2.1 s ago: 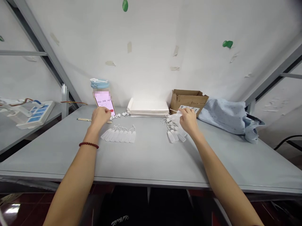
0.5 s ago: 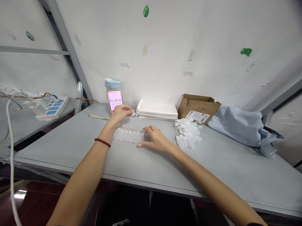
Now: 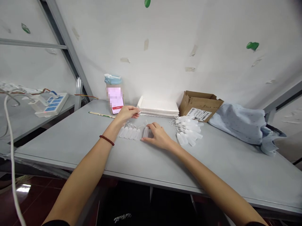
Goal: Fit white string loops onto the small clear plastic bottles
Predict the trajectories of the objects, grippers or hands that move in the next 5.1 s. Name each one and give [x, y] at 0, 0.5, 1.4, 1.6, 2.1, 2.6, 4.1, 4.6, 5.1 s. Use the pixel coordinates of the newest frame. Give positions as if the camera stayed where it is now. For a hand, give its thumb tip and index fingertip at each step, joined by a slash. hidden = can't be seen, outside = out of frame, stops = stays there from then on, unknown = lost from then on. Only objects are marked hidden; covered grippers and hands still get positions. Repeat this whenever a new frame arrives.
small clear plastic bottle: [146, 132] [170, 126] [164, 125] [164, 126] [164, 125] [163, 128] [164, 131] [163, 128] [160, 123]
small white bottle cap: [139, 111] [142, 113] [160, 119] [161, 120] [162, 123] [160, 127] hidden hidden hidden
left hand: [142, 111]/[140, 112] [144, 111]/[145, 112] [161, 120]/[160, 119] [162, 120]/[160, 120] [164, 124]/[163, 119] [162, 125]/[161, 128] [164, 128]/[160, 131] [164, 124]/[160, 130] [162, 119]/[155, 128]
right hand: [142, 140]/[145, 128] [170, 131]/[165, 119] [162, 128]/[161, 121] [162, 128]/[161, 122] [162, 128]/[164, 123] [162, 130]/[161, 125] [159, 132]/[161, 124] [160, 131]/[161, 122] [163, 126]/[160, 122]

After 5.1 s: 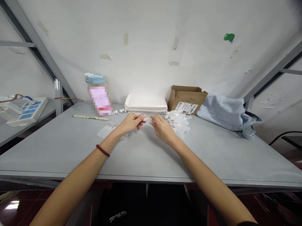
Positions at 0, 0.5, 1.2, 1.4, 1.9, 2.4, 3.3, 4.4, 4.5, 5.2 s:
small clear plastic bottle: [148, 120] [149, 123] [149, 120] [149, 121] [150, 124] [171, 112] [172, 114] [173, 122] [173, 123] hidden
left hand: [149, 115]/[143, 125] [150, 120]/[146, 125] [149, 117]/[147, 124] [149, 117]/[146, 125] [149, 122]/[146, 130] [120, 111]/[124, 113] [110, 114]/[110, 113] [112, 120]/[109, 118] [112, 120]/[109, 118] [115, 119]/[112, 119]
right hand: [151, 122]/[148, 119] [153, 120]/[154, 128] [151, 121]/[148, 119] [150, 122]/[147, 119] [150, 119]/[155, 129] [168, 111]/[167, 110] [174, 116]/[174, 114] [173, 125]/[173, 121] [173, 125]/[173, 121] [129, 139]/[133, 127]

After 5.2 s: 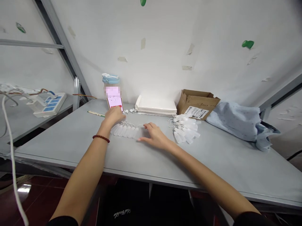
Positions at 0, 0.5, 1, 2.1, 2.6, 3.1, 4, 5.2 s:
small clear plastic bottle: [140, 134] [143, 129] [164, 125] [165, 130] [166, 127] [165, 128] [163, 130] [161, 124]
small white bottle cap: hidden hidden [155, 115] [160, 118] [162, 125] [161, 126] [161, 129] hidden
left hand: [125, 117]/[122, 117] [134, 113]/[130, 117] [158, 115]/[156, 119] [161, 117]/[160, 119] [164, 126]/[164, 126] [163, 128]/[164, 126] [163, 129]/[160, 132] [159, 119]/[152, 127]
right hand: [139, 139]/[142, 127] [141, 136]/[144, 126] [163, 128]/[162, 121] [161, 131]/[163, 133] [160, 128]/[164, 130] [159, 129]/[161, 130] [159, 132]/[159, 131] [159, 127]/[160, 125]

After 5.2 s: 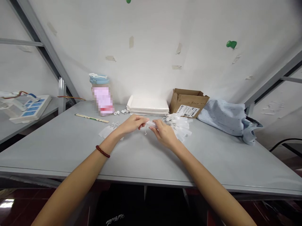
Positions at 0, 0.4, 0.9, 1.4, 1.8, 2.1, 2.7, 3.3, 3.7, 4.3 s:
small clear plastic bottle: [151, 124] [149, 126] [152, 122] [152, 124] [151, 125] [150, 127] [151, 122] [139, 123] [148, 125] [180, 113]
left hand: [150, 119]/[143, 127] [151, 119]/[144, 128] [150, 119]/[147, 125] [152, 119]/[146, 129] [153, 120]/[145, 130] [153, 121]/[145, 131] [151, 120]/[147, 128] [143, 112]/[139, 118] [148, 115]/[147, 120] [126, 109]/[127, 110]
right hand: [151, 127]/[152, 125] [151, 124]/[154, 132] [154, 124]/[153, 122] [153, 126]/[151, 123] [151, 126]/[151, 129] [152, 124]/[153, 131] [152, 124]/[152, 127] [167, 118]/[166, 121] [151, 128]/[152, 120] [183, 115]/[179, 110]

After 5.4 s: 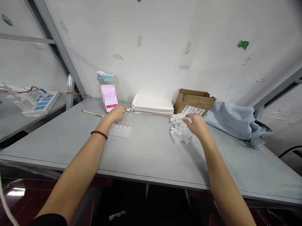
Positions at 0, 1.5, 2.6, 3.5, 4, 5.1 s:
small clear plastic bottle: [128, 131] [155, 127] [155, 123] [156, 124] [154, 124] [153, 123]
small white bottle cap: hidden hidden [151, 115] [153, 123] [153, 123] hidden
left hand: [122, 114]/[128, 110] [122, 116]/[126, 115] [153, 116]/[151, 117] [155, 125]/[154, 125] [156, 121]/[153, 125] [154, 122]/[151, 127]
right hand: [184, 118]/[185, 117] [150, 133]/[152, 120] [154, 128]/[153, 119] [159, 129]/[153, 121] [156, 129]/[154, 121] [156, 132]/[151, 118]

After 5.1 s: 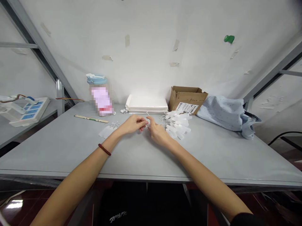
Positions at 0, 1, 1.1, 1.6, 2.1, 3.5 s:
small clear plastic bottle: [148, 122] [147, 121] [147, 121] [148, 121] [148, 122] [175, 116]
left hand: [148, 122]/[146, 126] [148, 117]/[143, 126] [148, 117]/[142, 126] [149, 122]/[148, 123] [149, 119]/[145, 127] [111, 115]/[114, 112]
right hand: [151, 131]/[146, 117] [148, 123]/[146, 121] [147, 124]/[146, 122] [149, 121]/[147, 126] [148, 123]/[146, 124] [179, 117]/[181, 116]

